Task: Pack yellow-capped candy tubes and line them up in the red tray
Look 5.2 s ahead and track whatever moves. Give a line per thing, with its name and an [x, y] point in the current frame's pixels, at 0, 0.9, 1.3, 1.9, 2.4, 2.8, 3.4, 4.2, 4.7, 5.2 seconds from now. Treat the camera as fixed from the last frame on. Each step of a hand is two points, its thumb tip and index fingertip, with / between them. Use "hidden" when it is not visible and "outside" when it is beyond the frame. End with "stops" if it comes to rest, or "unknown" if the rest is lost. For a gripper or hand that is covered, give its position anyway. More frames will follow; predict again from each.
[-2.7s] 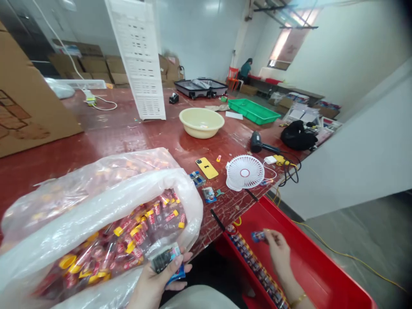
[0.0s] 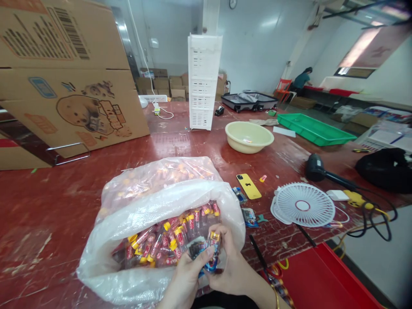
stack of blue printed sleeves: [199, 251] [205, 273] [208, 284] [183, 256] [194, 256] [195, 261] [196, 255] [213, 270] [210, 278] [207, 285]
yellow-capped candy tube: [213, 249] [300, 290] hidden hidden hidden hidden hidden hidden hidden hidden
yellow-capped candy tube: hidden hidden hidden hidden [208, 228] [204, 247] [210, 254] [228, 264] [297, 304] hidden
right hand: [211, 273]/[211, 234] [304, 279]/[309, 287] [287, 282]/[292, 283] [209, 236]/[204, 236] [215, 231]/[215, 228] [207, 245]/[208, 236] [210, 280]/[210, 240] [232, 265]/[232, 261] [305, 289]/[307, 301] [282, 267]/[284, 264]

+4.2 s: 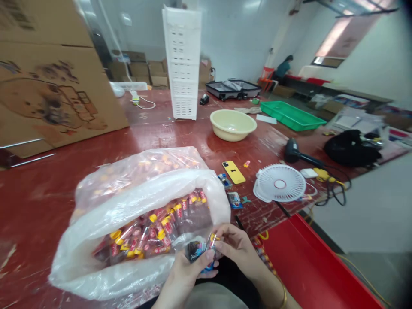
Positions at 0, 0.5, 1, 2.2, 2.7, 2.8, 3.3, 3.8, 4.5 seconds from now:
stack of blue printed sleeves: [198, 252] [195, 260] [193, 267] hidden [161, 239] [162, 239] [164, 243] [174, 238] [175, 232]
yellow-capped candy tube: [211, 245] [275, 267] hidden hidden hidden hidden hidden hidden hidden
yellow-capped candy tube: hidden hidden hidden [224, 142] [231, 127] stops
yellow-capped candy tube: hidden hidden hidden hidden hidden hidden [189, 212] [189, 208] [192, 228]
right hand: [215, 244]/[216, 241] [281, 255]/[283, 263] [262, 240]/[263, 237] [225, 136]/[229, 139] [206, 178]/[208, 175] [195, 209]/[194, 210] [186, 221]/[189, 202] [191, 217]/[191, 199] [190, 250]/[191, 218]

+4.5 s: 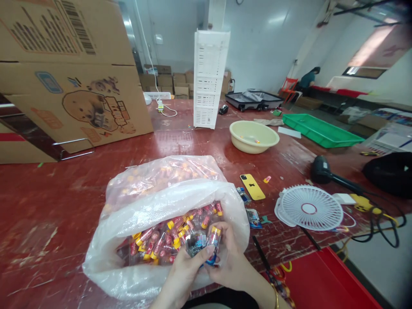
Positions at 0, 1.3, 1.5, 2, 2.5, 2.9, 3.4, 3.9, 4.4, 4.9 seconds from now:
stack of blue printed sleeves: [196, 244] [202, 267] [199, 266] [178, 256] [190, 246] [197, 249] [203, 258] stops
yellow-capped candy tube: hidden hidden hidden [209, 230] [218, 214] [219, 227] [221, 209] [221, 224] [217, 226] [215, 235]
left hand: [214, 245]/[215, 244] [214, 264]/[212, 252] [213, 265]/[211, 265] [197, 250]/[196, 250] [202, 245]/[197, 248] [207, 239]/[210, 241] [218, 258]/[212, 262] [217, 257]/[212, 267] [218, 259]/[211, 265] [215, 253]/[213, 256]
right hand: [209, 266]/[212, 232] [303, 290]/[305, 294] [282, 274]/[284, 269] [212, 232]/[209, 229] [222, 222]/[224, 209] [209, 235]/[210, 229] [225, 213]/[224, 201] [221, 226]/[225, 220] [216, 233]/[219, 228] [213, 230]/[219, 224]

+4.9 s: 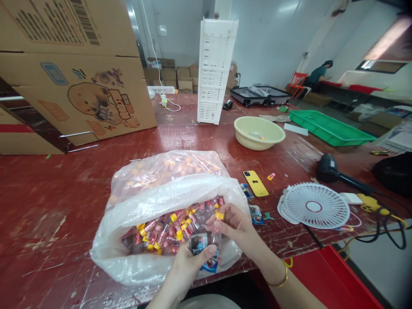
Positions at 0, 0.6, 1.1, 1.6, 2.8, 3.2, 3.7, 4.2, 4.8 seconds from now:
stack of blue printed sleeves: [203, 249] [205, 240] [216, 267] [207, 259] [189, 240] [192, 244] [194, 245] [198, 236] [211, 246]
yellow-capped candy tube: [218, 227] [220, 243] [327, 271] hidden hidden hidden hidden hidden hidden
yellow-capped candy tube: hidden hidden hidden hidden [215, 216] [211, 219] [209, 228] [212, 242] [243, 243]
left hand: [217, 245]/[215, 248] [222, 242]/[225, 245] [229, 261]/[230, 256] [222, 257]/[218, 250] [207, 243]/[201, 247] [209, 246]/[202, 250] [210, 241]/[209, 245] [214, 239]/[215, 239] [219, 238]/[221, 243]
right hand: [216, 223]/[222, 217] [210, 264]/[219, 233] [337, 280]/[341, 281] unknown

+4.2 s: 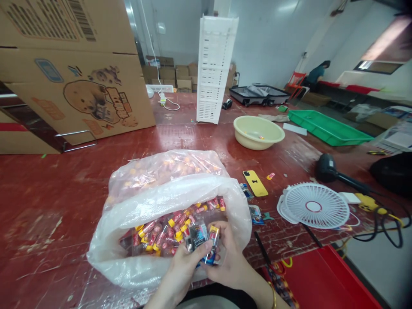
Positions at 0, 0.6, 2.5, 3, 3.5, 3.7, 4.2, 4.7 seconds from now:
stack of blue printed sleeves: [198, 238] [210, 247] [140, 226] [161, 242] [184, 253] [189, 254] [194, 253] [196, 256]
yellow-capped candy tube: [212, 244] [243, 245] hidden hidden hidden hidden hidden hidden
yellow-capped candy tube: hidden hidden hidden hidden [218, 231] [221, 228] [212, 225] [214, 231]
left hand: [214, 241]/[215, 240] [219, 239]/[221, 245] [150, 216]/[150, 221] [171, 230]/[176, 228] [194, 241]/[198, 241] [206, 248]/[206, 249] [210, 256]/[192, 263] [211, 253]/[205, 261]
right hand: [203, 267]/[210, 233] [260, 243]/[262, 242] unknown

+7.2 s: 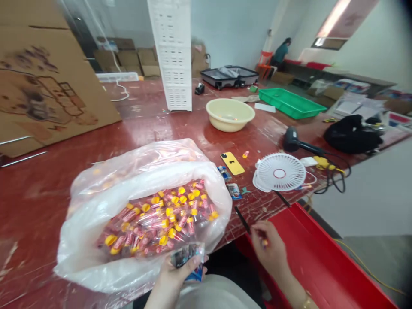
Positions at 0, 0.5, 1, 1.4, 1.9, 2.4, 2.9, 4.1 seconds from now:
stack of blue printed sleeves: [189, 259] [169, 243] [180, 239] [179, 236] [179, 241] [181, 233] stops
yellow-capped candy tube: hidden [197, 198] [198, 208] [198, 211] [190, 222] [195, 232] stops
left hand: [200, 254]/[200, 256] [180, 236]/[180, 236] [193, 232]/[194, 235] [199, 241]/[188, 239] [191, 224]/[196, 224] [194, 227]/[196, 220] [193, 228]/[195, 221] [195, 225]/[196, 215]
right hand: [255, 236]/[254, 231] [195, 204]/[194, 194] [200, 211]/[203, 206] [197, 217]/[199, 211] [188, 241]/[192, 215] [193, 252]/[196, 217] [196, 249]/[191, 210] [193, 248]/[196, 219]

